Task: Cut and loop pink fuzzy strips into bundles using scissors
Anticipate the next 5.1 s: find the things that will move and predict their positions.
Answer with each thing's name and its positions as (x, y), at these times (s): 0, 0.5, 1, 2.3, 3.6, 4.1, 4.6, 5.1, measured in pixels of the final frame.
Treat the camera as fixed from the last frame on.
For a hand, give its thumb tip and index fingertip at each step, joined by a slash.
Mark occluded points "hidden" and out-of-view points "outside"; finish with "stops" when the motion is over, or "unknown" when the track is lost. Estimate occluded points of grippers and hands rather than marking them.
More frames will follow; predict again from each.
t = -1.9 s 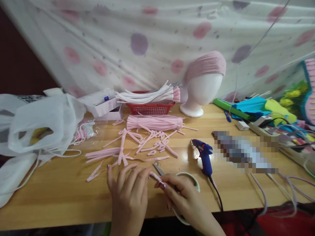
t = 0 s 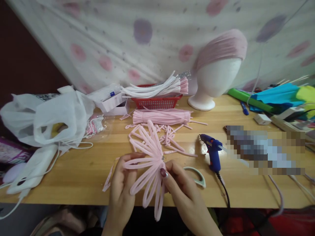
looped pink pipe cleaner bundle: (150, 164) (152, 164) (153, 166) (155, 185) (143, 179) (128, 173) (114, 168) (136, 165)
pink pipe cleaner piece: hidden hidden hidden hidden hidden (186, 156) (152, 150) (161, 172)
left hand: (137, 162)/(140, 157) (159, 169)/(162, 175) (156, 176)/(155, 188) (171, 189)/(170, 219) (151, 188)/(156, 218) unknown
right hand: (162, 169)/(160, 183) (163, 171)/(160, 178) (167, 175)/(169, 186) (172, 187)/(174, 199) (162, 186)/(167, 187) (173, 162)/(182, 174) (164, 162)/(162, 167) (160, 173)/(157, 180)

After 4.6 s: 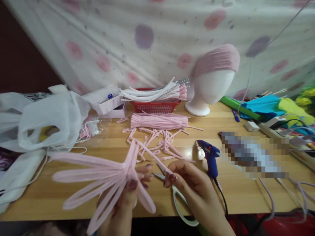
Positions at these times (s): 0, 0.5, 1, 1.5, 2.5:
looped pink pipe cleaner bundle: (114, 178) (137, 174) (117, 169) (146, 170) (137, 176)
pink pipe cleaner piece: (155, 159) (165, 183) (171, 151) hidden hidden
left hand: (136, 176)/(138, 170) (154, 178)/(156, 176) (132, 174)/(128, 170) (153, 187)/(148, 179) (144, 176)/(137, 164)
right hand: (169, 172)/(166, 178) (164, 184)/(161, 191) (178, 153)/(172, 151) (165, 181)/(157, 179) (186, 189)/(181, 186)

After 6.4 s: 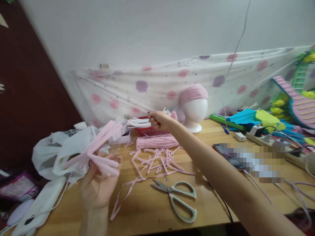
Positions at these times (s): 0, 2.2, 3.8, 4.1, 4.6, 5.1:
looped pink pipe cleaner bundle: (97, 151) (131, 177) (150, 183) stops
scissors with pale handles: (175, 195) (175, 195) hidden (181, 213) (182, 217) (184, 221)
left hand: (96, 160)/(92, 155) (144, 178)/(131, 173) (157, 184)/(145, 173) (159, 182)/(146, 171) (158, 183)/(153, 176) (159, 184)/(150, 174)
right hand: (141, 116)/(141, 117) (188, 201)/(179, 185) unknown

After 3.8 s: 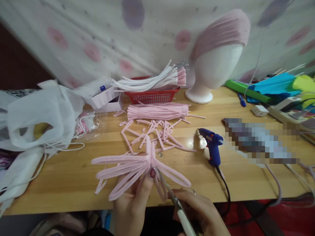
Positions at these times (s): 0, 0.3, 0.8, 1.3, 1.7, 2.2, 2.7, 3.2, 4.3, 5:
looped pink pipe cleaner bundle: (139, 168) (138, 170) (136, 169) (139, 169) (139, 170) (141, 173) (141, 177) (143, 174) (145, 168) (139, 170)
scissors with pale handles: hidden (177, 205) (176, 205) (177, 206) (180, 211) (182, 213) (183, 220) (187, 225) (180, 213) (179, 217)
left hand: (149, 171)/(134, 153) (151, 169)/(135, 152) (150, 169)/(143, 159) (151, 170)/(140, 156) (151, 172)/(139, 155) (155, 175)/(148, 161) (159, 180)/(144, 159) (154, 180)/(149, 163) (155, 172)/(144, 152) (151, 174)/(145, 161)

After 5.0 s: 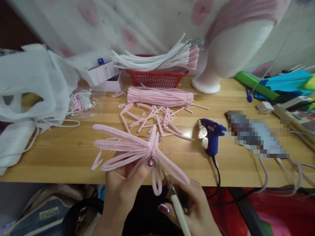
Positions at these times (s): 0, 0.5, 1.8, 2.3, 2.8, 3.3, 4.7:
looped pink pipe cleaner bundle: (138, 151) (137, 151) (129, 149) (146, 165) (153, 175) (151, 173) (149, 166)
scissors with pale handles: (174, 196) (174, 196) (177, 154) (182, 154) stops
left hand: (151, 156)/(145, 143) (151, 157)/(145, 144) (139, 151)/(138, 138) (167, 172)/(169, 165) (167, 182)/(161, 206) (173, 181)/(163, 204) (163, 161)/(155, 186)
right hand: (157, 206)/(160, 182) (161, 202)/(166, 185) (186, 159)/(177, 157) (165, 170)/(167, 187) (171, 177)/(174, 197) (169, 179)/(172, 206) (174, 159)/(173, 180)

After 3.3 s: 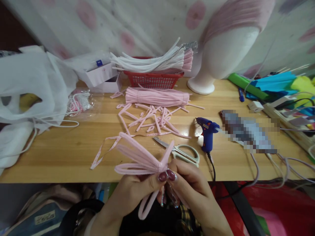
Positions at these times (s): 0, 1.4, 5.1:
looped pink pipe cleaner bundle: (150, 168) (148, 162) (137, 149)
scissors with pale handles: (179, 151) (179, 151) (176, 181)
left hand: (171, 174)/(161, 196) (161, 156)/(153, 180) (151, 149)/(166, 164)
right hand: (166, 171)/(169, 197) (171, 154)/(171, 174) (169, 190)/(184, 189)

